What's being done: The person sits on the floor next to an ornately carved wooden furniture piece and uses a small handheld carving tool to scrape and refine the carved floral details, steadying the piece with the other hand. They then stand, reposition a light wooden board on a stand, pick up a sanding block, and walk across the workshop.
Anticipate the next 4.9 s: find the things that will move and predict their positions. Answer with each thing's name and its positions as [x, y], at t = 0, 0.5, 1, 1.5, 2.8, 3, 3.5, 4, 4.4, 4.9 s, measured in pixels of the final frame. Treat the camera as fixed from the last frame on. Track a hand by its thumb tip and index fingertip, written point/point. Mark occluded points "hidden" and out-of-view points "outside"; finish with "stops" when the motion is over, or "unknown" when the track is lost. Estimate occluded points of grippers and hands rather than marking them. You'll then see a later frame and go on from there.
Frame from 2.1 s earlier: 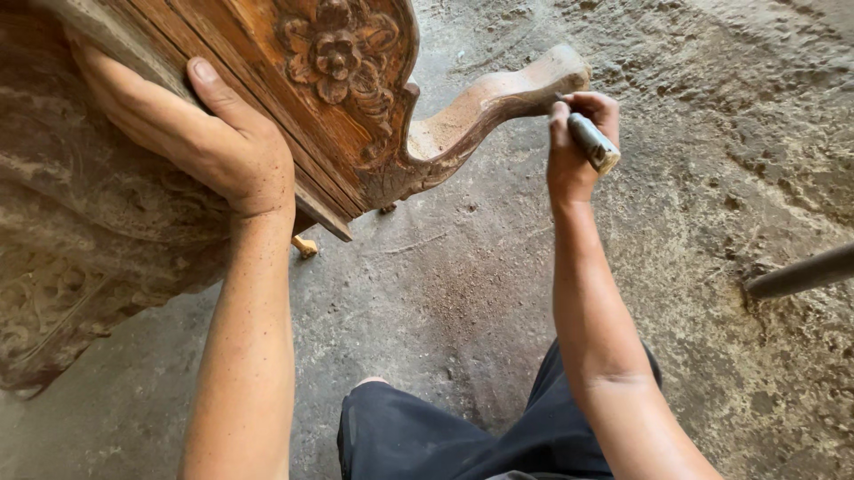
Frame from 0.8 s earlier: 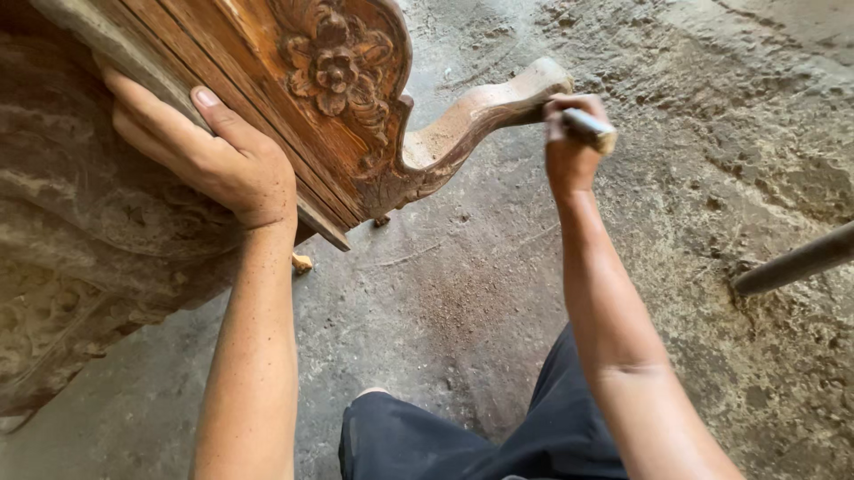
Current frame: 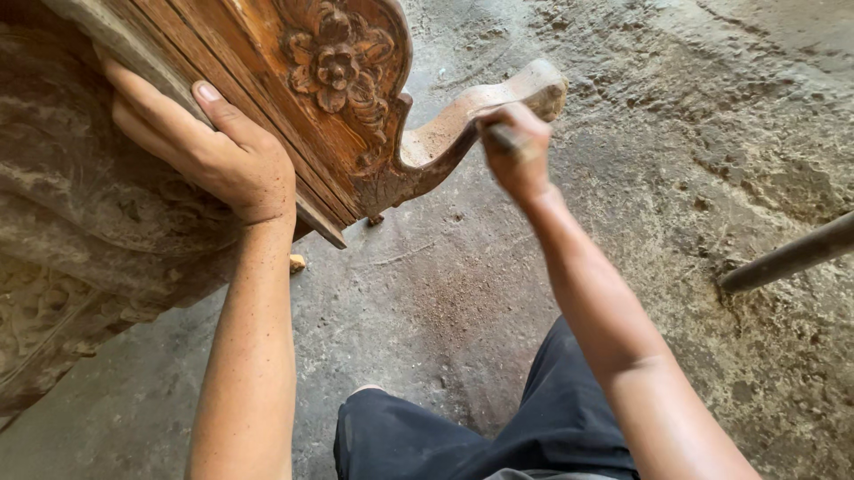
small metal carving tool: [503, 137] [538, 156] [508, 181] [525, 196] [505, 186] [479, 201] [540, 157] [506, 183] [531, 151] [491, 167]
right hand: [507, 93]/[500, 110] [497, 135]/[497, 136] [468, 144]/[473, 142] [481, 185]/[487, 180] [454, 151]/[456, 153] [457, 149]/[459, 160] [488, 132]/[492, 134] [452, 155]/[455, 154] [486, 128]/[491, 128] [476, 134]/[478, 142]

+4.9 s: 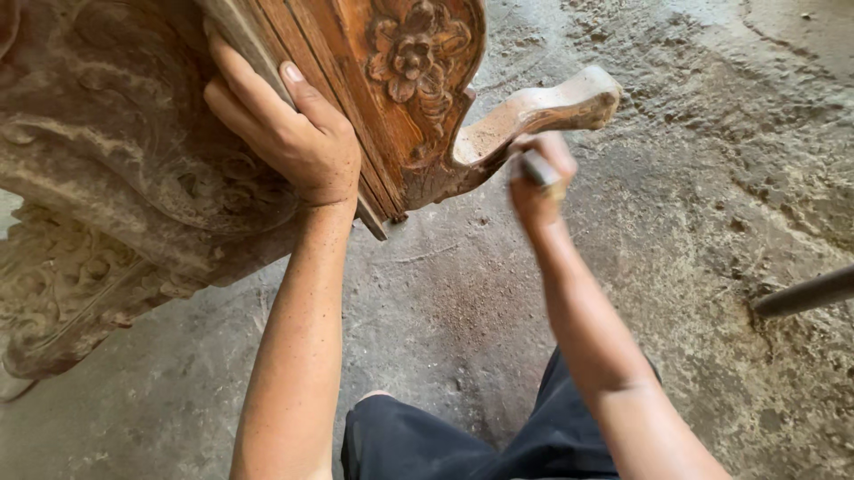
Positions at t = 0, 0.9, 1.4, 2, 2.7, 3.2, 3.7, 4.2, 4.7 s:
small metal carving tool: [538, 169] [585, 169] [569, 185] [549, 198] [545, 173] [562, 167] [529, 181] [515, 169] [571, 144]
right hand: [526, 135]/[527, 143] [539, 137]/[541, 141] [512, 147]/[515, 148] [495, 158]/[498, 160] [523, 134]/[523, 139] [531, 138]/[538, 138] [517, 150]/[515, 159] [498, 135]/[500, 149] [509, 138]/[509, 145]

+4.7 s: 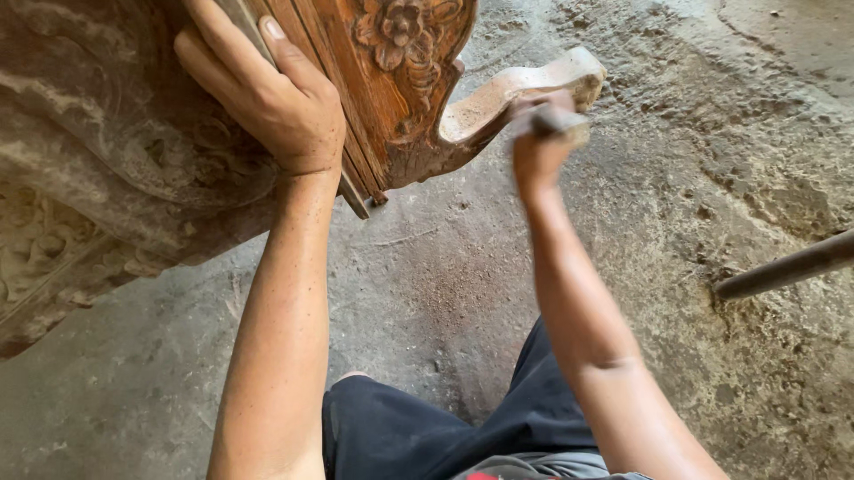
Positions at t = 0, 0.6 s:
small metal carving tool: [555, 124] [472, 282]
left hand: [268, 31]/[196, 0] [435, 266]/[433, 294]
right hand: [494, 116]/[494, 123] [463, 264]/[461, 253]

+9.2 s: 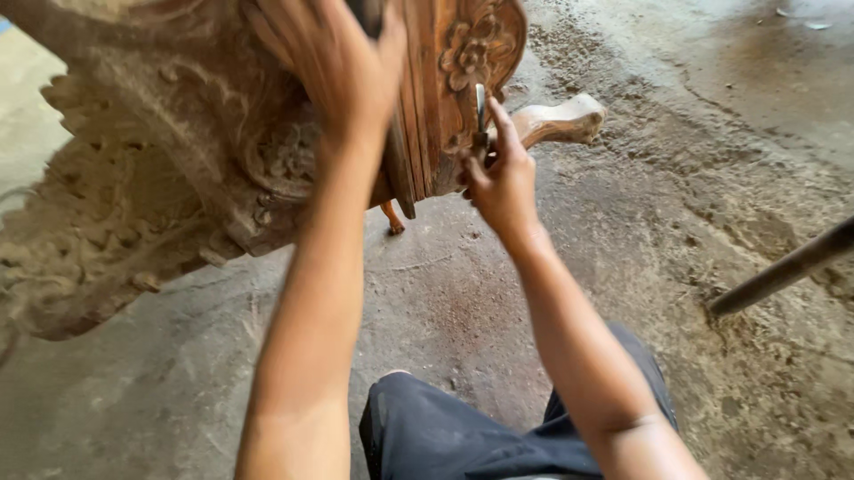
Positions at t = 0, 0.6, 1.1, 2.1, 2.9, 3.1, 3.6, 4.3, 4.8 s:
small metal carving tool: [480, 127] [463, 89] [459, 83] [594, 215] outside outside outside outside outside
left hand: outside [453, 82]/[456, 88] [451, 79]/[448, 85] outside outside outside outside outside outside
right hand: [466, 154]/[491, 105] [434, 111]/[471, 67] [439, 108]/[475, 56] [579, 253]/[585, 194] outside outside outside outside outside

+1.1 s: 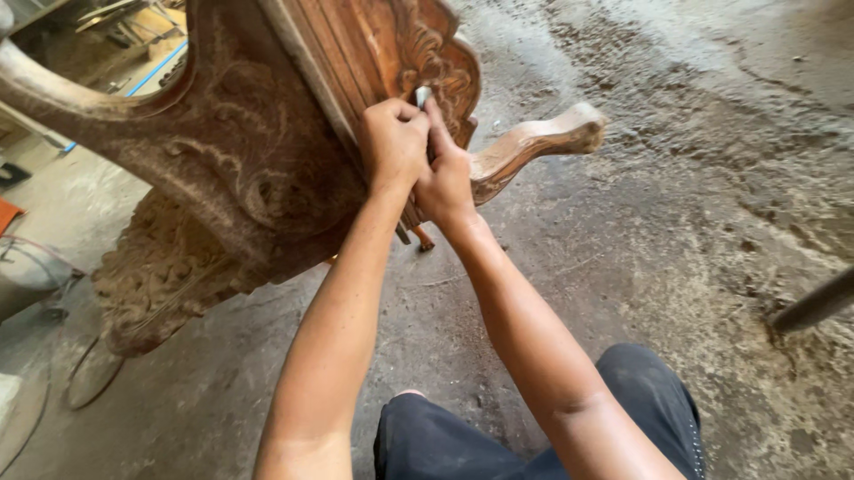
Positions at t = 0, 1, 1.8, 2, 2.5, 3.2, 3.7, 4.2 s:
small metal carving tool: [426, 120] [566, 237] outside outside outside outside outside outside
left hand: [425, 114]/[424, 120] outside outside outside outside outside outside outside
right hand: [409, 145]/[438, 93] [550, 277]/[559, 215] outside outside outside outside outside outside

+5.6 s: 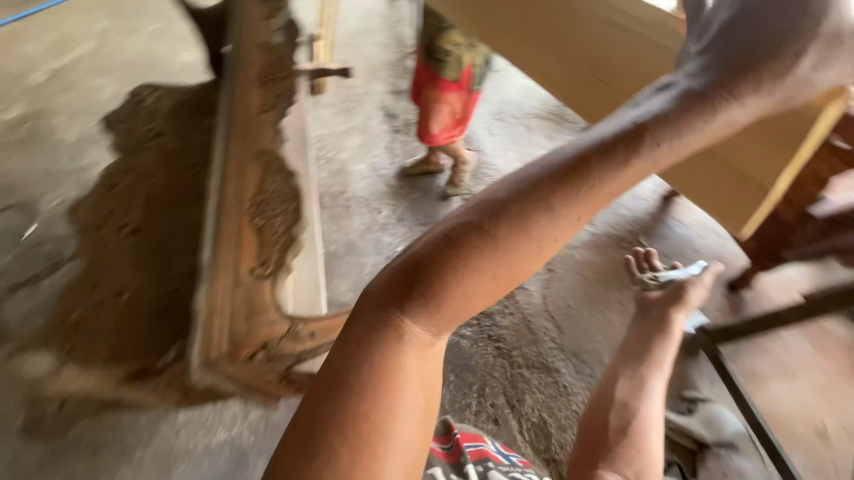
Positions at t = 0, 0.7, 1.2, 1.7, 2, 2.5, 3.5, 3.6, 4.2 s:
small metal carving tool: [671, 275] [581, 366] [497, 450] [498, 474] [486, 413] [449, 379] [396, 354] stops
light wooden board: [627, 73] [459, 219] [312, 227] [294, 248] [297, 260] [290, 243] [272, 260] [271, 262] [265, 277]
left hand: [827, 50]/outside [440, 294]/[433, 292] [256, 355]/[258, 350] [221, 446]/[226, 448] [221, 450]/[223, 452] [176, 419]/[167, 400] [274, 448]/[225, 412] [280, 449]/[230, 412] [272, 447]/[232, 407]
right hand: [726, 262]/[675, 256] [692, 336]/[653, 299] [531, 411]/[505, 396] [519, 444]/[495, 452] [474, 405]/[483, 418] [420, 379]/[436, 382] [375, 364]/[395, 367] stops

